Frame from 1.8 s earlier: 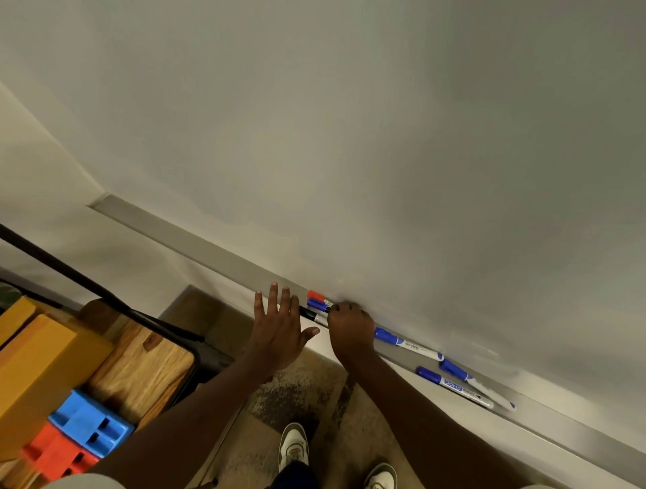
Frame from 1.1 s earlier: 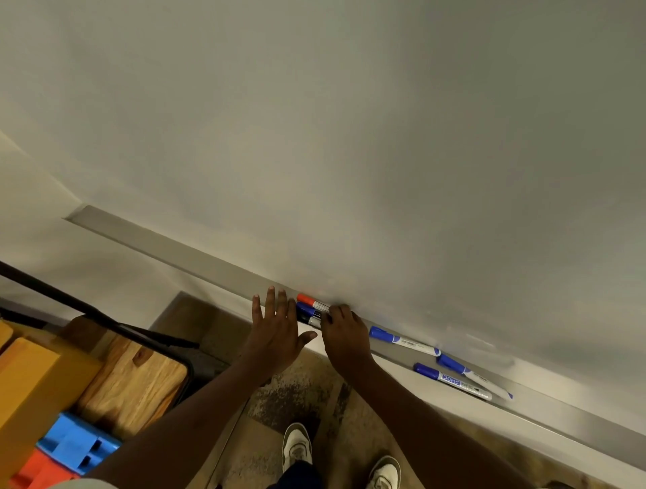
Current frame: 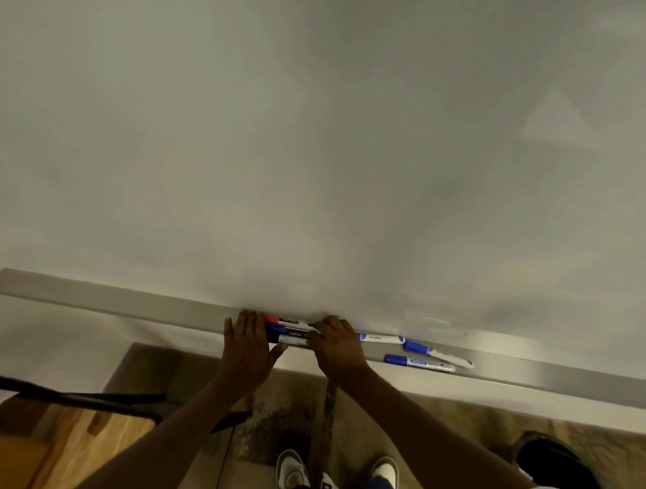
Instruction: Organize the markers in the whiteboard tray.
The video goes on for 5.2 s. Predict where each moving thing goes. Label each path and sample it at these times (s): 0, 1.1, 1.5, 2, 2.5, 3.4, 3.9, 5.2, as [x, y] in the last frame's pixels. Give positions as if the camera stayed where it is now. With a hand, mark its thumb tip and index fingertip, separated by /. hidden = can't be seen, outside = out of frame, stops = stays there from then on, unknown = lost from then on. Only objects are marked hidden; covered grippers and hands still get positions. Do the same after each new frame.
blue-capped white marker: [373, 338] [373, 338] [371, 346] [364, 335] [342, 339] [374, 384] [381, 385] [385, 377]
blue-capped marker with blue label: [420, 363] [420, 363] [420, 363] [420, 363] [420, 363] [415, 364] [385, 364] [376, 385]
left hand: [283, 338]/[253, 334] [345, 367]/[314, 356] [345, 359]/[313, 354] [355, 343]/[312, 326] [358, 332]/[308, 320] [379, 381]/[349, 325] [385, 372]/[355, 332] [398, 401]/[387, 365]
right hand: [315, 353]/[312, 344] [391, 375]/[390, 354] [388, 363]/[389, 350] [378, 377]/[380, 351] [356, 381]/[361, 357] [425, 401]/[423, 376] [386, 374]/[388, 362] [434, 386]/[431, 355]

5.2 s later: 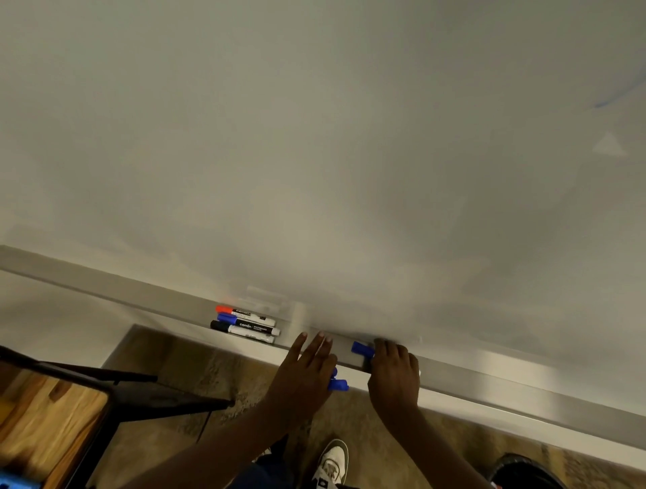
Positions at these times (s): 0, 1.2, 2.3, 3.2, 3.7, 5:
blue-capped white marker: [318, 375] [331, 368] [289, 382] [307, 349] [307, 350] [295, 352]
blue-capped marker with blue label: [321, 383] [329, 381] [275, 403] [219, 388] [226, 382] [247, 375]
blue-capped white marker: [385, 359] [335, 365] [282, 389] [225, 377] [233, 372] [246, 390]
left hand: [334, 401]/[329, 364] [342, 384]/[334, 351] [282, 392]/[284, 353] [231, 392]/[240, 360] [238, 387]/[245, 356] [267, 364]/[266, 327]
right hand: [377, 391]/[378, 359] [321, 391]/[321, 375] [277, 386]/[272, 354] [316, 352]/[307, 343] [312, 354]/[304, 349] [260, 382]/[258, 359]

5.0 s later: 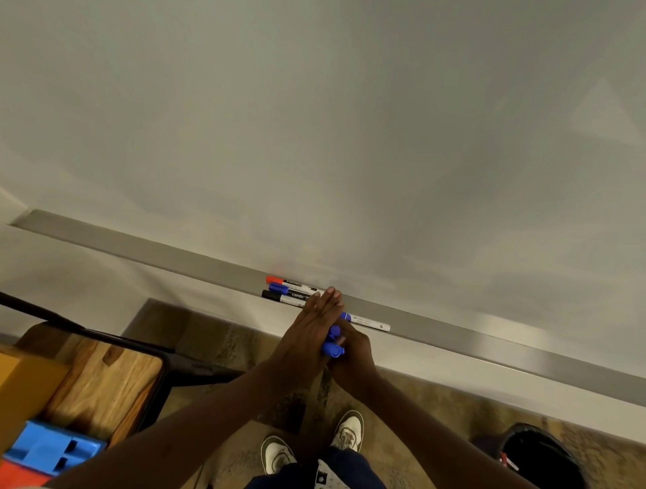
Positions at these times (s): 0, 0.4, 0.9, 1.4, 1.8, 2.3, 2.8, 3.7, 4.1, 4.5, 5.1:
blue-capped marker with blue label: [334, 337] [362, 322] [363, 312] [359, 312] [356, 310] [358, 314] [358, 314] [357, 313] [356, 312] [355, 311] [350, 310]
blue-capped white marker: [330, 351] [302, 348] [295, 348] [295, 348] [295, 346] [311, 339] [329, 338] [363, 306] [359, 304] [356, 304] [351, 303]
left hand: [345, 328]/[338, 294] [317, 342]/[315, 303] [297, 380]/[301, 336] [306, 347]/[308, 317] [306, 345]/[308, 317] [329, 331]/[320, 285] [339, 320]/[318, 275] [303, 308]/[273, 292] [302, 306]/[274, 289] [300, 307]/[276, 288] [299, 311]/[278, 286]
right hand: [326, 347]/[323, 326] [356, 335]/[355, 315] [363, 323]/[363, 309] [358, 321]/[356, 307] [356, 320]/[353, 307] [317, 346]/[321, 315] [323, 347]/[318, 330] [357, 344]/[370, 325] [356, 345]/[366, 323] [363, 331]/[367, 318] [359, 332]/[361, 314]

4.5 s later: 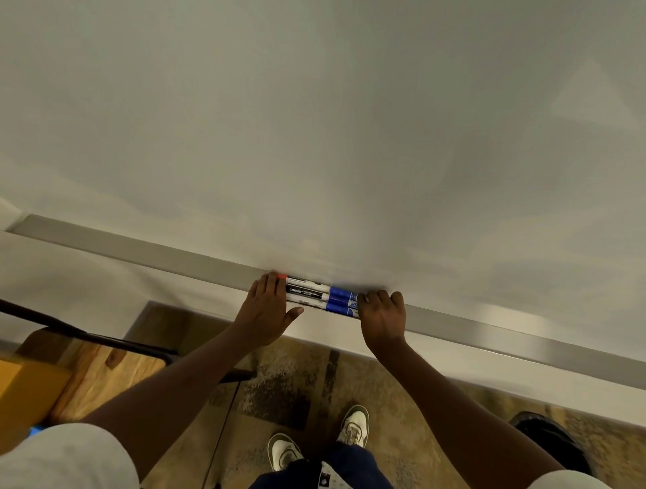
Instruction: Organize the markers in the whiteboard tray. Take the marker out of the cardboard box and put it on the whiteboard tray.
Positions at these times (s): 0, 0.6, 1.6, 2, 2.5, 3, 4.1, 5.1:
blue-capped white marker: [357, 314] [354, 313] [322, 320] [322, 320] hidden hidden hidden hidden
blue-capped marker with blue label: [358, 305] [354, 305] [319, 315] [319, 315] hidden hidden hidden hidden
blue-capped white marker: [359, 298] [355, 297] [324, 306] [324, 306] hidden hidden hidden hidden
yellow cardboard box: [26, 393] [26, 393] [26, 393] [26, 393] [26, 393] [29, 391] [16, 412] outside
left hand: [302, 304]/[278, 286] [302, 307]/[280, 283] [180, 384]/[141, 375] [104, 426]/[55, 430] outside outside outside outside
right hand: [367, 325]/[371, 312] [363, 327]/[364, 309] [209, 348]/[210, 314] [130, 397]/[123, 356] outside outside outside outside

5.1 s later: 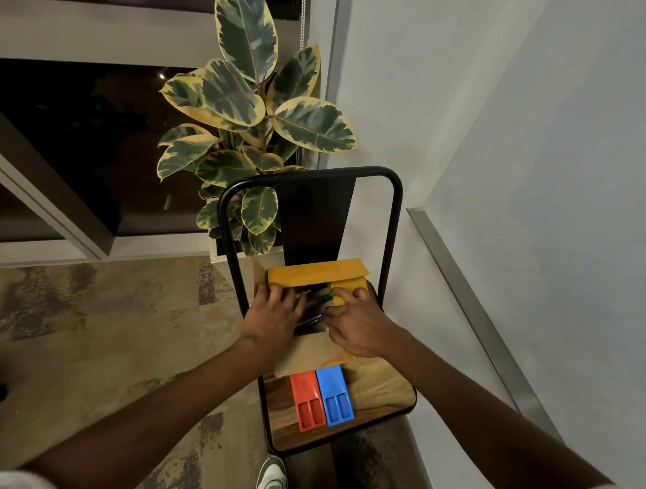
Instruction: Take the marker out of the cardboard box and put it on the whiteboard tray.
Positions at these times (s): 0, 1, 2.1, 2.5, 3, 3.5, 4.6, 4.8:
blue-capped marker with black label: [311, 321] [311, 321] hidden hidden hidden hidden outside outside
green-capped marker: [315, 301] [315, 301] hidden hidden hidden [323, 310] [645, 480] outside
slim black-capped marker: [305, 292] [305, 292] hidden hidden hidden hidden [638, 466] outside
left hand: [296, 320]/[303, 283] [302, 300]/[284, 257] [322, 321]/[310, 284] [320, 323]/[308, 289] [301, 313]/[298, 290] [330, 321]/[322, 300] outside/[595, 440] outside
right hand: [328, 325]/[331, 325] [375, 313]/[393, 312] [325, 325]/[323, 283] [319, 320]/[314, 289] [321, 316]/[315, 303] [332, 309]/[334, 305] [622, 475]/[618, 449] outside

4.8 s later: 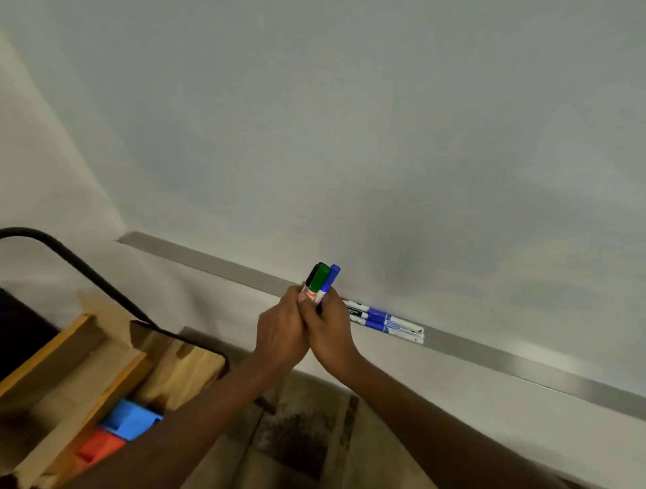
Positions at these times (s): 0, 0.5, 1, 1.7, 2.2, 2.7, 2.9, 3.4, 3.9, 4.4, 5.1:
blue-capped marker with black label: [324, 287] [438, 336] [459, 333] [456, 349] [453, 349] [462, 347] stops
green-capped marker: [313, 289] [424, 336] [405, 347] [400, 348] [405, 349] [416, 340] [419, 341] [449, 329] [451, 339] [452, 341] [466, 342]
slim black-capped marker: [307, 285] [414, 330] [392, 343] [388, 345] [391, 345] [402, 336] [404, 336] [395, 339] [394, 338] [395, 339] [413, 333]
left hand: [323, 306]/[306, 293] [421, 349]/[406, 336] [401, 357]/[387, 347] [397, 357]/[383, 347] [401, 358]/[387, 350] [416, 350]/[399, 339] [419, 350]/[399, 336] [413, 350]/[386, 337] [404, 344]/[385, 336] [404, 345]/[387, 338] [416, 348]/[404, 330]
right hand: [300, 294]/[300, 294] [414, 337]/[412, 331] [447, 340]/[450, 319] [446, 349]/[445, 344] [444, 361]/[443, 353] [408, 350]/[407, 344] [407, 348]/[410, 349] [449, 339]/[441, 325] [454, 348]/[445, 333] [449, 346]/[444, 340] [417, 338]/[416, 327]

